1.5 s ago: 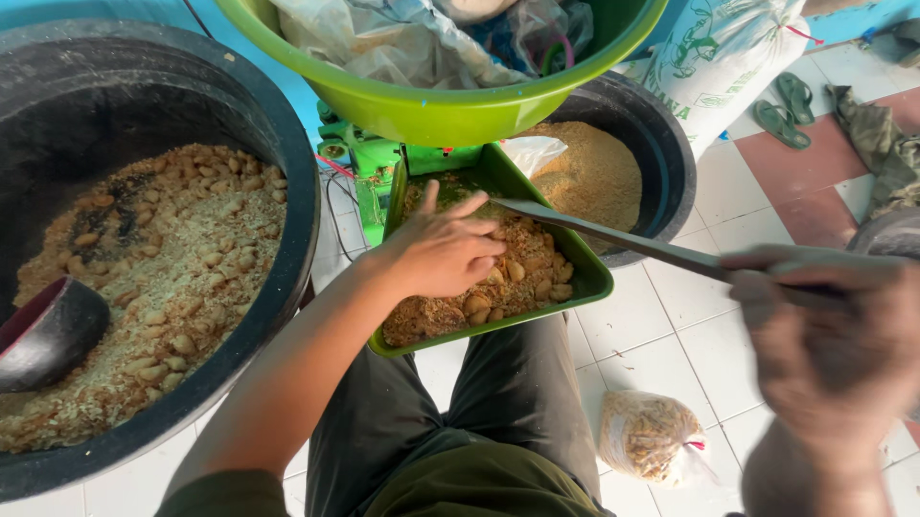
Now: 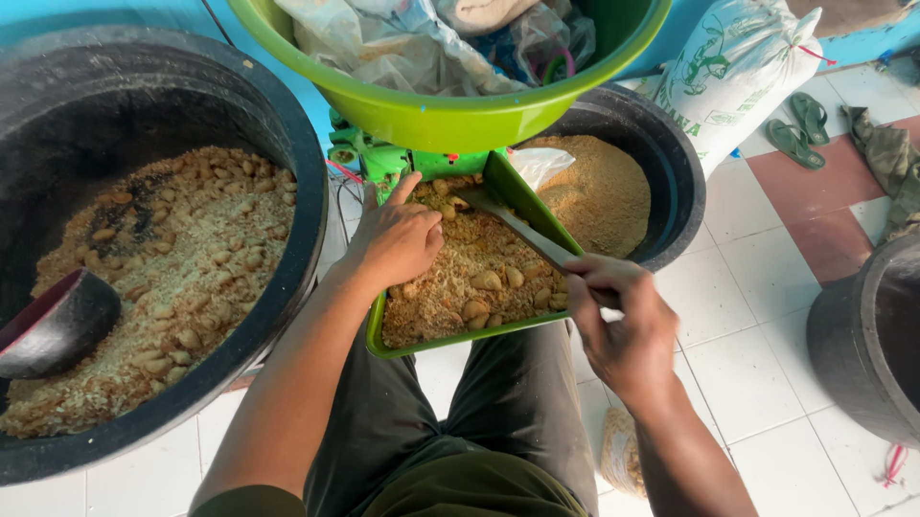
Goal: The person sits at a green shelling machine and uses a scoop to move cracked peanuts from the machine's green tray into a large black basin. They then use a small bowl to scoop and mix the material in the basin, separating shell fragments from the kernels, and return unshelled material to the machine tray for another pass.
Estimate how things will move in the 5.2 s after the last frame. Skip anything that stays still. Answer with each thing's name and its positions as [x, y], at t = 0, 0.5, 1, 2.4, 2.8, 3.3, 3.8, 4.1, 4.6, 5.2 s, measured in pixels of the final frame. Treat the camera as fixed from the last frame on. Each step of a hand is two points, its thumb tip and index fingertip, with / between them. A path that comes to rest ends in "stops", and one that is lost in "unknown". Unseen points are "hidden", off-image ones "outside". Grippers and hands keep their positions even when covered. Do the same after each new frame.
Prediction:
long flat spatula: [539, 243] [537, 247] [582, 261] [549, 254] [505, 234] [503, 242] [565, 249] [582, 256] [557, 254] [540, 249]
right hand: [576, 285]/[602, 284] [558, 289]/[575, 285] [628, 298]/[659, 287] [582, 301]/[601, 290] [525, 287]/[536, 279] [529, 299]/[541, 289] [616, 299]/[632, 287] [632, 299]/[654, 287] [583, 289]/[604, 285] [559, 282]/[578, 281]

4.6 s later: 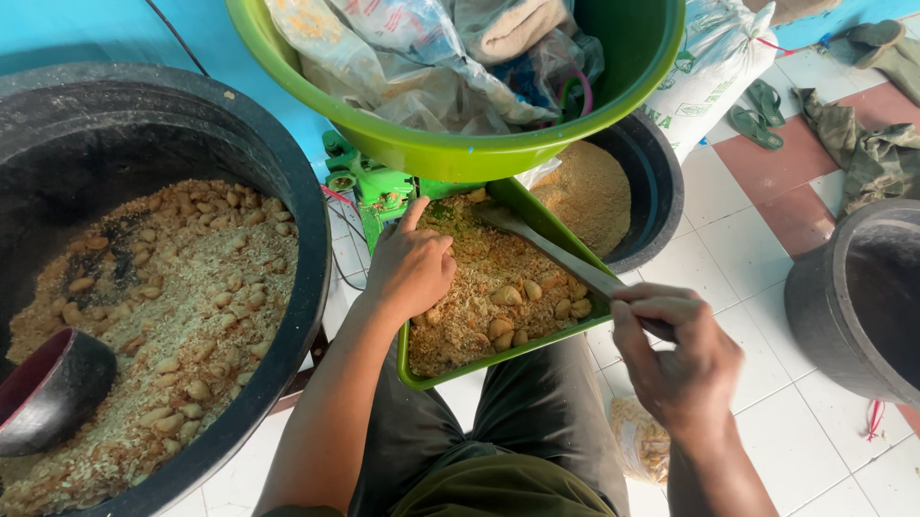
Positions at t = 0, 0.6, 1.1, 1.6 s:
long flat spatula: [576, 267] [558, 263] [551, 258] [520, 248]
right hand: [605, 299]/[628, 294] [580, 294]/[600, 292] [599, 301]/[608, 294] [544, 288]/[548, 263]

